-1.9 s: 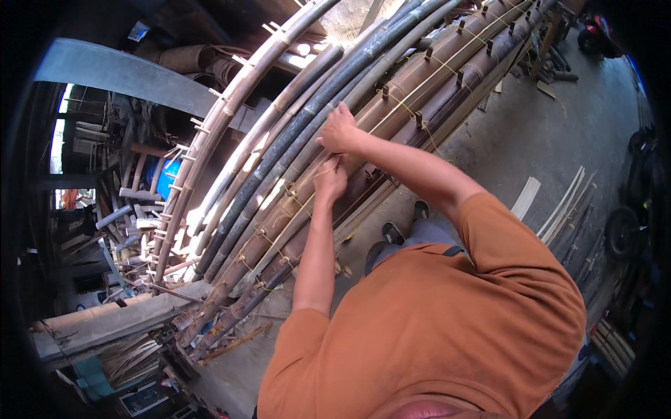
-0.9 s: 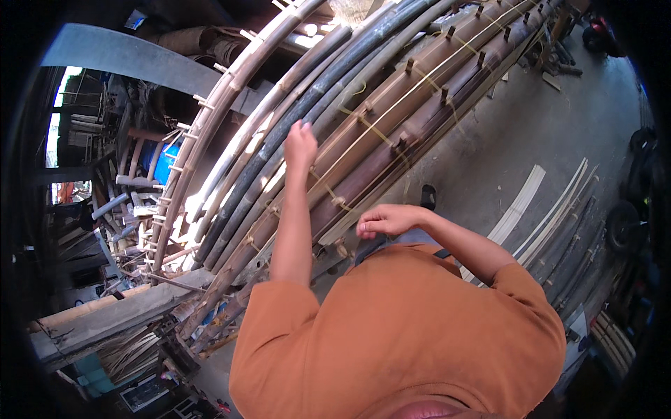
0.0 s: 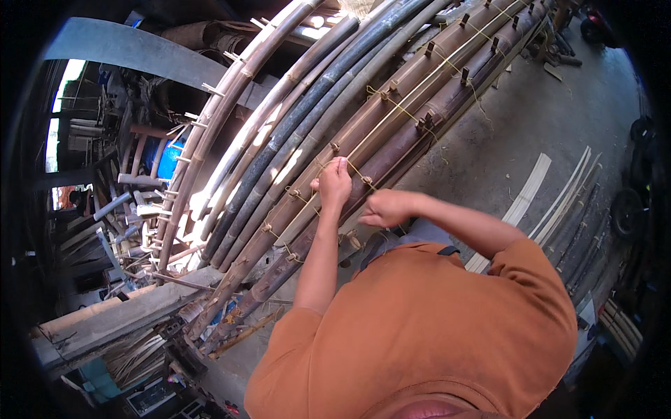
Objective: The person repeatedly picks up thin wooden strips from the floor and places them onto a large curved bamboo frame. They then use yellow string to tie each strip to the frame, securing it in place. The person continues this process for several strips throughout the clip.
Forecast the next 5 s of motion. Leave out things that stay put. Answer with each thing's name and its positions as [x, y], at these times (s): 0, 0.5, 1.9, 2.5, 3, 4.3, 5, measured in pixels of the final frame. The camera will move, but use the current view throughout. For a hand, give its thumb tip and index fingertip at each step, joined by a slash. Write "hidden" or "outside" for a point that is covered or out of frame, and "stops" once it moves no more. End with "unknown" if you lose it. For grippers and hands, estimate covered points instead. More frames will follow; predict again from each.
yellow string: [358, 173] [351, 169] [317, 203] [292, 250] [299, 246] hidden hidden
left hand: [342, 159]/[344, 160] [310, 121]/[312, 122] [279, 162]/[277, 158] [286, 238]/[288, 233] [277, 230]/[283, 226] [429, 226]/[424, 222] [450, 123]/[444, 124]
right hand: [360, 209]/[373, 208] [360, 233]/[363, 230] [322, 267]/[327, 262] [244, 244]/[259, 235] [295, 282]/[308, 278] [436, 325]/[431, 324] [459, 257]/[453, 255]

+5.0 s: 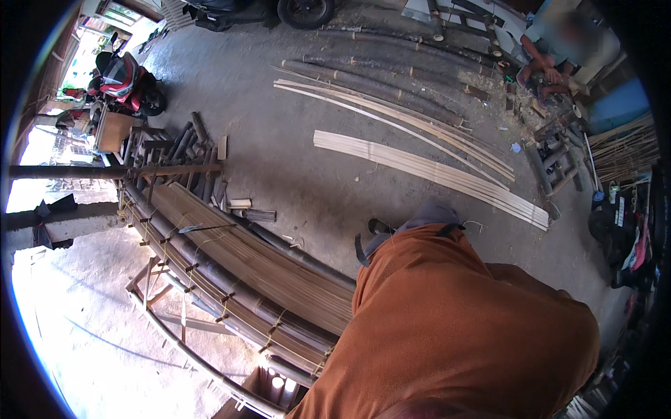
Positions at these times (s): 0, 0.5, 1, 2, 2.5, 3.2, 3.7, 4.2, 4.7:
bundle of wide pale bamboo strips: [430, 170] [430, 170] [430, 170] [430, 170] [430, 170] [413, 167] [406, 126] [409, 145] [426, 156]
left hand: [353, 313]/[355, 312] [339, 309]/[341, 309] [355, 229]/[355, 227] [319, 172]/[317, 175] [351, 141]/[352, 134] [352, 146]/[358, 136] [358, 110]/[361, 107] [338, 131]/[335, 130] [390, 144]/[387, 143]
right hand: [470, 286]/[468, 280] [457, 277]/[456, 267] [410, 203]/[418, 204] [361, 190]/[360, 193] [386, 166]/[389, 175] [402, 152]/[404, 163] [428, 131]/[427, 131] [429, 146]/[424, 143] [427, 152]/[422, 148]

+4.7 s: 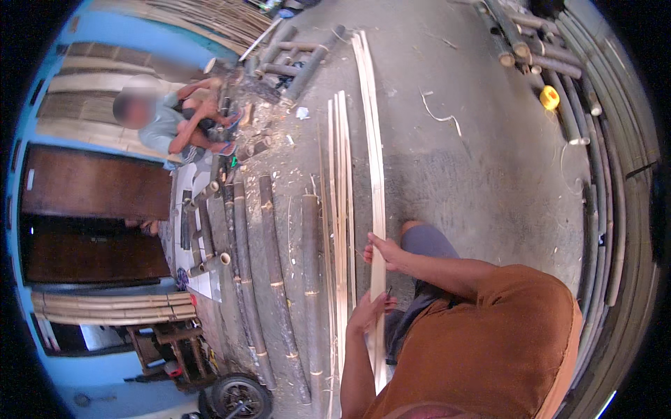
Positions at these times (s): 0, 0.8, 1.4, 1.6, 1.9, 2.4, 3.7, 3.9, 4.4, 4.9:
bundle of wide pale bamboo strips: [379, 227] [367, 183] [376, 207] [387, 217] [392, 227] [392, 238] [393, 241] [393, 243] [395, 256] [393, 261]
thin pale binding strip: [438, 117] [434, 122] [371, 282] [387, 278] [381, 268] [394, 287] [405, 270] [410, 275] [410, 281] [404, 278]
left hand: [384, 297]/[385, 301] [374, 289]/[377, 298] [385, 277]/[389, 272] [396, 272]/[402, 270] [400, 272]/[405, 265] [394, 277]/[401, 276] [399, 273]/[411, 280] [404, 273]/[410, 279] [403, 276]/[410, 278] [398, 273]/[405, 280]
right hand: [370, 232]/[367, 243] [453, 134]/[452, 131] [397, 269]/[393, 269] [419, 271]/[416, 267] [397, 278]/[393, 264] [399, 284]/[398, 283] [415, 249]/[417, 235] [412, 257]/[410, 234] [427, 282]/[434, 275] [423, 270]/[428, 266]

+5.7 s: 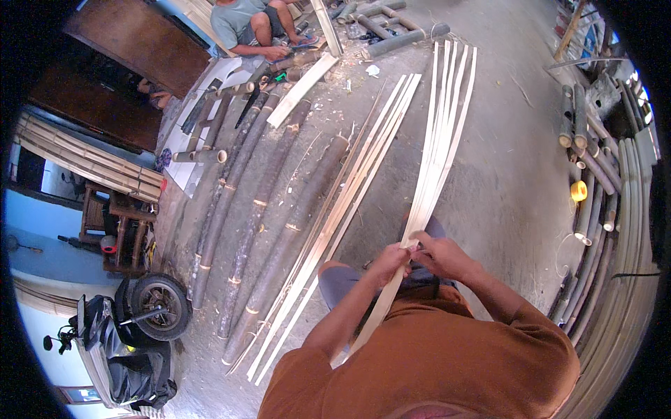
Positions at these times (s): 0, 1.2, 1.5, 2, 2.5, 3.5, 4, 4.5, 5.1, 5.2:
bundle of wide pale bamboo strips: [417, 219] [418, 219] [417, 223] [423, 219] [423, 221] [425, 214] [412, 216] [393, 226] [376, 237] [378, 236]
bundle of narrow tan bamboo strips: [327, 228] [327, 228] [327, 228] [327, 228] [327, 228] [327, 228] [327, 228] [327, 228] [342, 228] [339, 224]
thin pale binding strip: [410, 245] [404, 246] [404, 248] [412, 249] [411, 254] [409, 253] [399, 263] [375, 278] [321, 333] [320, 332]
left hand: [415, 246]/[418, 252] [409, 251]/[414, 252] [408, 252]/[413, 256] [410, 253]/[413, 245] [410, 256]/[412, 247] [410, 256]/[410, 253] [391, 257]/[395, 257] [326, 258]/[314, 256] [324, 290]/[315, 280] [322, 285]/[316, 279]
right hand: [416, 255]/[418, 254] [411, 242]/[412, 240] [413, 246]/[416, 244] [423, 243]/[426, 240] [418, 259]/[418, 254] [417, 250]/[418, 247] [425, 173]/[415, 177] [393, 206]/[391, 210] [355, 268]/[353, 276] [353, 269]/[352, 275]

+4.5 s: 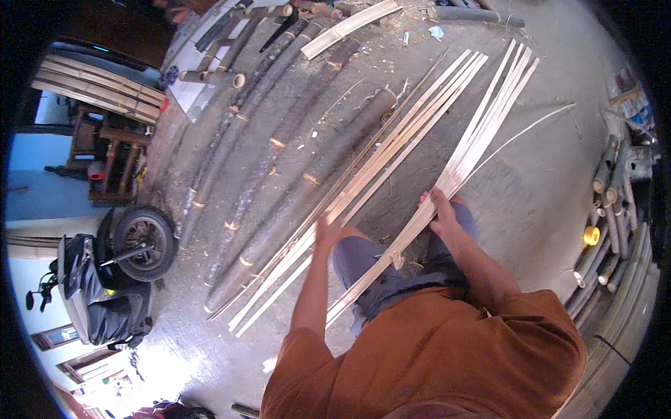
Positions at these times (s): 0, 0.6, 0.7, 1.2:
bundle of wide pale bamboo strips: [428, 209] [412, 219] [414, 219] [395, 221]
bundle of narrow tan bamboo strips: [346, 197] [368, 192] [367, 188] [393, 176]
thin pale binding strip: [395, 259] [331, 312] [330, 310] hidden
left hand: [345, 222]/[329, 215] [328, 250]/[320, 237] [328, 246]/[322, 236] [368, 224]/[366, 231]
right hand: [434, 188]/[429, 191] [382, 247]/[377, 254] [379, 248]/[376, 254] [344, 277]/[343, 283]

